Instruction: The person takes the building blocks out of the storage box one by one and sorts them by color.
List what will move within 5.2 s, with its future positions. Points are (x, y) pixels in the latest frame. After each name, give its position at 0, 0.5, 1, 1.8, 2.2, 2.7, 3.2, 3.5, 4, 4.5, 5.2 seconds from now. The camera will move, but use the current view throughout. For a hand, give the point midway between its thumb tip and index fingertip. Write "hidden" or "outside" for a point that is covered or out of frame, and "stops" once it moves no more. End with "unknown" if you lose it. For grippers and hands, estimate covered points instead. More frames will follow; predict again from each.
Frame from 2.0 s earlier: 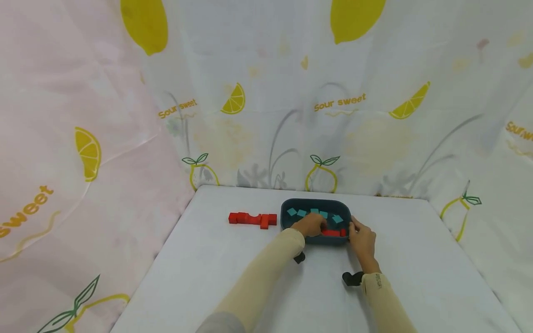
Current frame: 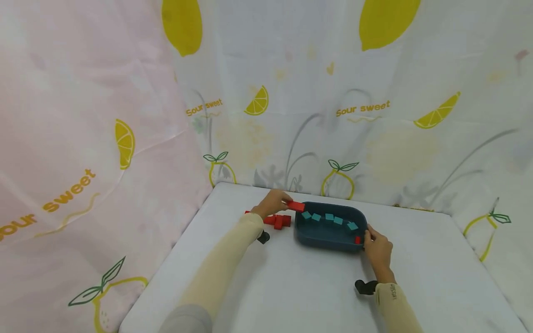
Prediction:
flat red rectangular block: (296, 206) (264, 206) (240, 207) (237, 217) stops
left hand: (286, 205) (254, 206) (230, 208) (225, 216) (228, 216) (240, 205) (282, 201) (304, 205) (341, 230) (351, 239) (352, 244)

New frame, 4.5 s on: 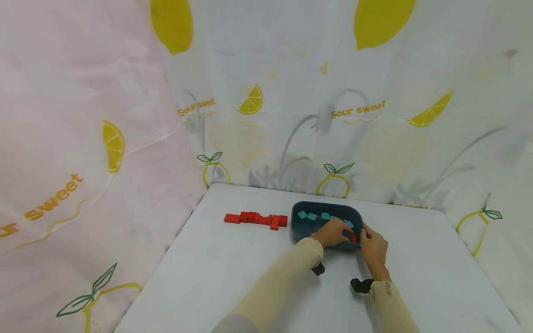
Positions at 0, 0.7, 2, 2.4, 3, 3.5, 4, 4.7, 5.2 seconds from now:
small red block: (354, 239) hidden (336, 236) (331, 236) (307, 214) (279, 201) (246, 202) (217, 213) (219, 216)
left hand: (347, 239) (349, 244) (331, 242) (328, 241) (305, 218) (278, 204) (244, 206) (215, 215) (215, 219)

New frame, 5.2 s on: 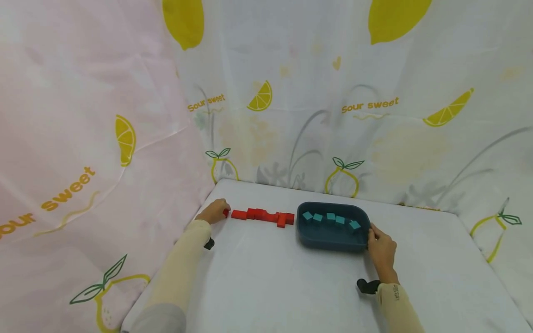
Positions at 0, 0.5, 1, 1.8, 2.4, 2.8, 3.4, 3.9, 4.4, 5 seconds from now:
teal cube: (307, 216) (307, 216) (307, 216) (307, 216) (307, 216) (309, 216) (312, 219) (315, 221) (303, 210) (290, 215)
left hand: (222, 215) (226, 215) (232, 212) (282, 199) (312, 211) (307, 222) (307, 226) (310, 221) (301, 210) (289, 217)

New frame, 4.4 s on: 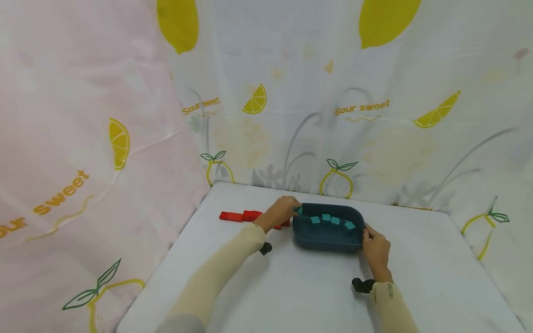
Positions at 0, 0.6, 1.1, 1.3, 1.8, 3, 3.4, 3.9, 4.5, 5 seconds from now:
teal cube: (298, 211) (286, 217) (284, 226) (284, 230) (284, 235) stops
left hand: (296, 212) (284, 218) (282, 231) (283, 234) (283, 238) (304, 211) (311, 212) (310, 227) (309, 222) (309, 215)

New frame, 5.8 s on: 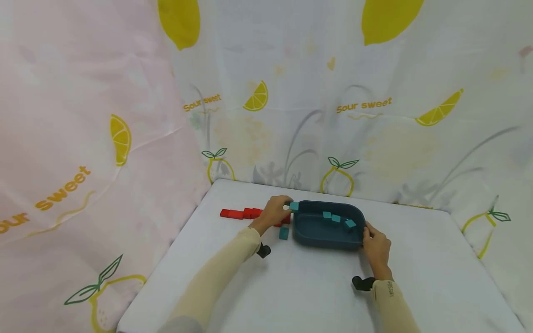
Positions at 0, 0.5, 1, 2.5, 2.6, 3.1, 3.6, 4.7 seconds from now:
teal cube: (294, 206) (279, 214) (274, 224) (276, 232) stops
left hand: (289, 206) (273, 213) (268, 224) (274, 227) (275, 223) (292, 210) (313, 212) (338, 224)

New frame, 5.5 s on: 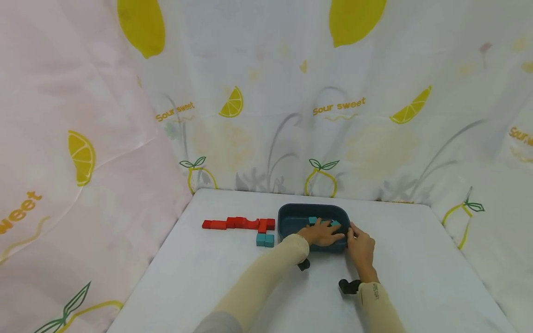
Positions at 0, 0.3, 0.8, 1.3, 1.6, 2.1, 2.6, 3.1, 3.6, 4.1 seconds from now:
teal cube: (312, 220) (311, 220) (301, 224) (301, 225) (300, 225) (301, 225) (300, 225) (297, 221) (285, 216) (266, 219)
teal cube: (336, 224) (335, 224) (324, 228) stops
left hand: (339, 231) (334, 230) (324, 234) (302, 223) (296, 224) (297, 227) (297, 226) (295, 222) (281, 217) (262, 219)

